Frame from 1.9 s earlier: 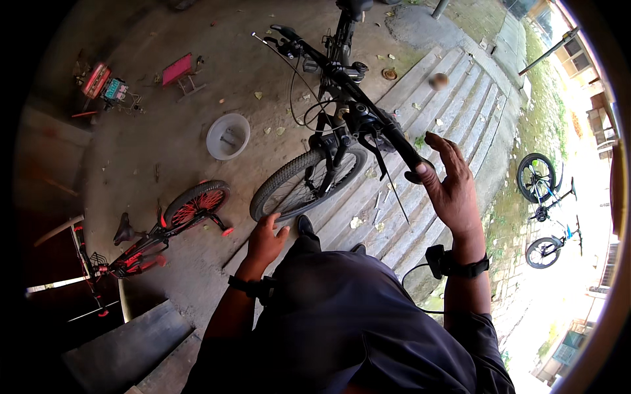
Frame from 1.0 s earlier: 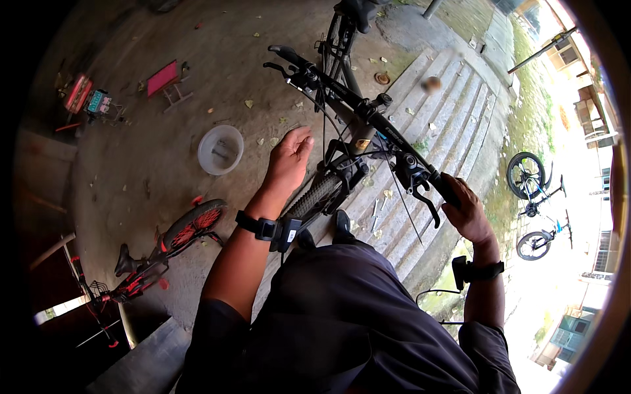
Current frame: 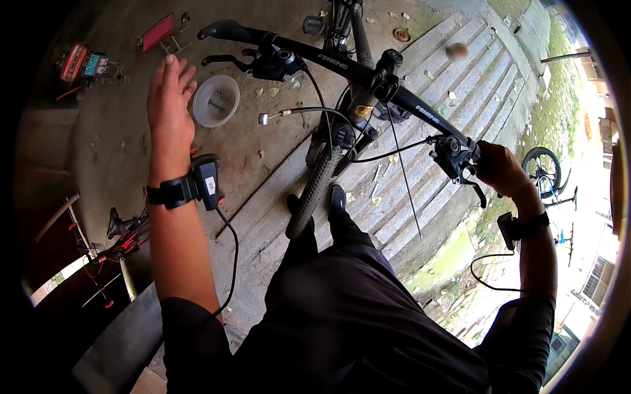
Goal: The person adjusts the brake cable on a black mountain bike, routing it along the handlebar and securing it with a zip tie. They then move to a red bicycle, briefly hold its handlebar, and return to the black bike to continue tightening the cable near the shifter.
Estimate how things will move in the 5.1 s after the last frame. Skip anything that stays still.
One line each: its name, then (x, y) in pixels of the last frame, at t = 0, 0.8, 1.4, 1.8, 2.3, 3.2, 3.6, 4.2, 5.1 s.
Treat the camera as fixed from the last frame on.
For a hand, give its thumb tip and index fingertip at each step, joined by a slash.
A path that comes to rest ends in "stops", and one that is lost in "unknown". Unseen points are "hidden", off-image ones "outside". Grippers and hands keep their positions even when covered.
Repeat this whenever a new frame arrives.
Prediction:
black mountain bike: (363, 100) (370, 102) (381, 98) (378, 92) (380, 99) (377, 94) stops
black brake cable with metal end: (320, 109) (320, 109) (357, 121) (335, 109) (372, 108) (345, 108) (339, 103) (338, 100) (338, 118)
left hand: (174, 56)/(180, 57) (210, 71)/(200, 62) (223, 64)/(212, 49) (222, 66)/(211, 48) (220, 64)/(211, 47) (224, 61)/(215, 46) stops
right hand: (476, 168)/(479, 161) (486, 126)/(479, 119) (402, 154)/(396, 126) (368, 136)/(361, 123) (414, 134)/(410, 129) (380, 126)/(379, 126) (366, 124)/(365, 122) (369, 121)/(367, 121) (371, 133)/(363, 128)

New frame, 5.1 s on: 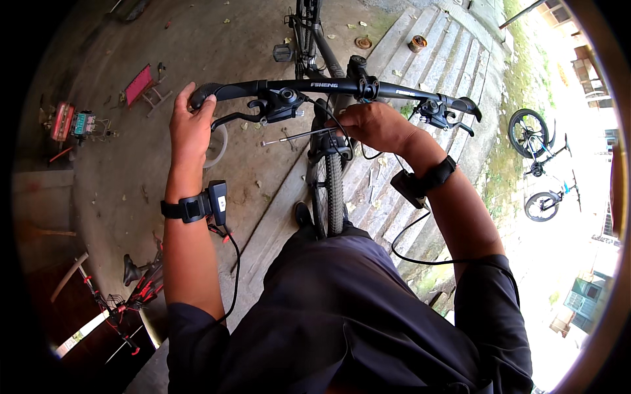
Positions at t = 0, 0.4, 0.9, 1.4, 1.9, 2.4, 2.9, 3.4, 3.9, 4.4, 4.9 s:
black brake cable with metal end: (317, 131) (313, 136) (311, 150) (286, 166) (299, 160) (302, 155) (329, 142) (348, 138) (355, 142) (381, 169) (380, 199)
left hand: (210, 97)/(197, 85) (256, 157)/(257, 147) (338, 141)/(342, 130) (310, 155)/(312, 149) (312, 155)/(313, 151) (327, 148)/(330, 144) (325, 146)/(326, 143) (322, 145)/(324, 138) (320, 145)/(321, 138) (320, 144)/(318, 133) (319, 140)/(315, 131)
right hand: (343, 129)/(336, 128) (338, 136)/(330, 125) (340, 139)/(333, 128) (408, 178)/(402, 172) (363, 152)/(359, 140) (360, 133)/(354, 127) (373, 133)/(371, 127) (383, 138)/(382, 137) (381, 136)/(380, 136) (414, 173)/(414, 172) (400, 220)/(396, 218)

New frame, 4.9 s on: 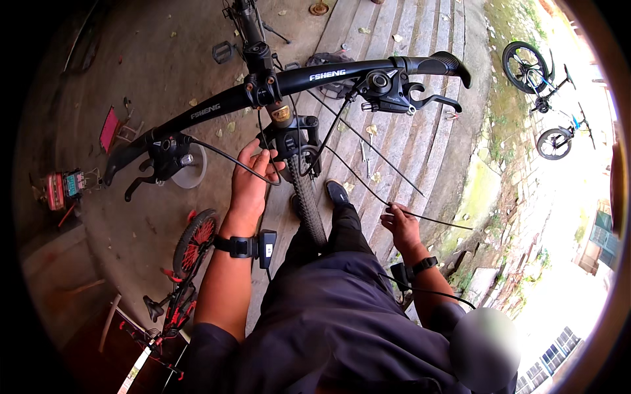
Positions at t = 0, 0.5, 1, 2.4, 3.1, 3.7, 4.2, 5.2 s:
black brake cable with metal end: (367, 187) (352, 167) (286, 170) (271, 159) (289, 178) (300, 148) (263, 133) (264, 132)
left hand: (265, 153)/(262, 141) (249, 184)/(253, 175) (258, 200)/(260, 184) (206, 165)/(216, 164) (247, 183)/(254, 179) (252, 177)/(252, 165) (193, 172)/(195, 165) (192, 175)/(198, 172)
right hand: (394, 208)/(390, 205) (368, 197)/(364, 183) (326, 172)/(322, 167) (320, 162)/(316, 155) (321, 176)/(322, 168) (347, 134)/(346, 131) (310, 125)/(304, 105) (338, 126)/(334, 105)

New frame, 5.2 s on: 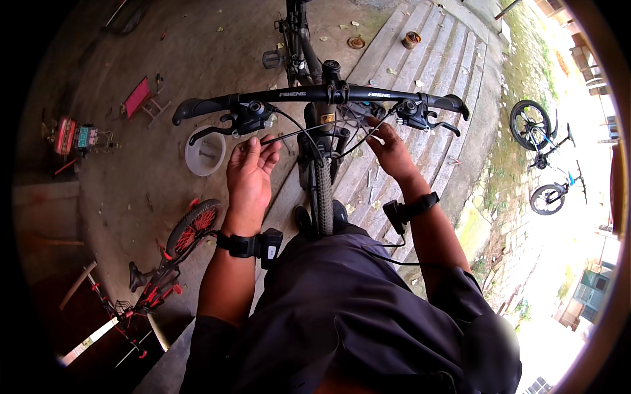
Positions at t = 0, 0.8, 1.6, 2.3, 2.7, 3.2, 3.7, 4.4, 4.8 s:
black brake cable with metal end: (315, 127) (311, 123) (314, 121) (244, 125) (232, 127) (240, 130) (243, 131) (260, 132) (291, 128)
left hand: (252, 140)/(257, 140) (249, 139)/(254, 140) (238, 136)/(247, 132) (198, 139)/(209, 140) (189, 143)/(201, 145) (197, 148)/(208, 147) (197, 151)/(209, 151) (209, 153)/(218, 152) (232, 143)/(235, 145)
right hand: (367, 139)/(367, 123) (354, 122)/(353, 121) (365, 186)/(364, 180) (379, 214)/(376, 213) (377, 217)/(374, 216) (377, 216)/(374, 216) (381, 216)/(378, 215) (383, 214)/(380, 214) (391, 207)/(388, 206)

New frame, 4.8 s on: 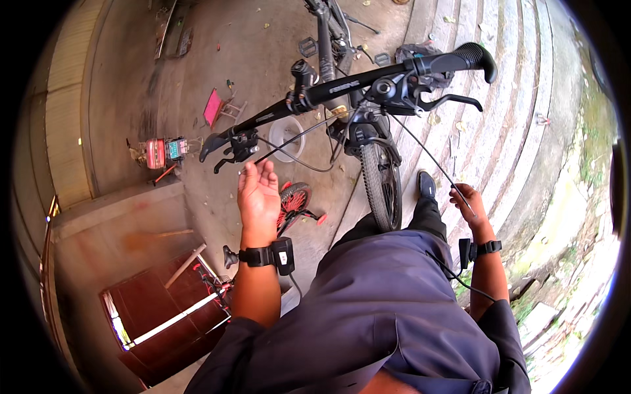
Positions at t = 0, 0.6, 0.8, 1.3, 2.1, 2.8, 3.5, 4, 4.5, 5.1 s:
black brake cable with metal end: (304, 133) (319, 122) (322, 119) (322, 118) (321, 117) (320, 119) (322, 131) (306, 146) (280, 163) (284, 164)
left hand: (247, 165)/(252, 163) (266, 143)/(272, 142) (264, 141)/(271, 141) (264, 140)/(271, 140) (262, 139)/(271, 139) (264, 141)/(273, 141) (274, 149)/(279, 147) (261, 168)/(265, 166) (268, 164)/(274, 163) (270, 156)/(272, 156)
right hand: (452, 191)/(452, 188) (458, 192)/(456, 190) (458, 193)/(456, 191) (455, 191)/(454, 190) (452, 188)/(451, 187) (449, 187)/(449, 187) (433, 186)/(433, 178) (351, 201)/(344, 183) (291, 172)/(284, 164) (295, 169)/(298, 164)

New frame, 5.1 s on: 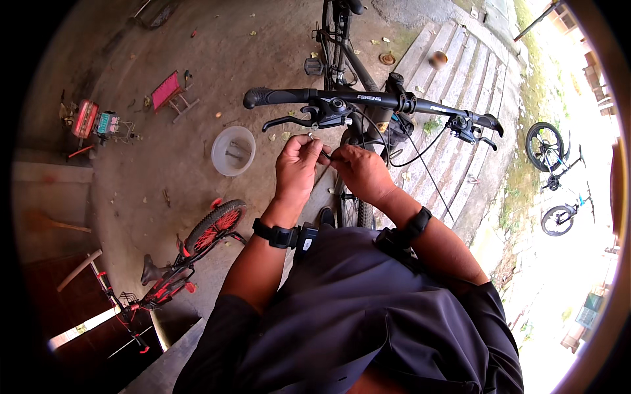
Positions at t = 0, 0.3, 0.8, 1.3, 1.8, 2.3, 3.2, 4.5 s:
left hand: (318, 140)/(317, 142) (320, 142)/(319, 142) (316, 141)/(315, 141) (313, 139)/(311, 136) (312, 139)/(310, 138) (309, 137)/(309, 139) (313, 137)/(315, 139) (265, 120)/(274, 123)
right hand: (336, 162)/(336, 160) (333, 165)/(333, 162) (327, 165)/(325, 157) (331, 135)/(319, 129) (330, 132)/(318, 126) (334, 127)/(324, 120) (332, 155)/(330, 145) (318, 147)/(313, 149)

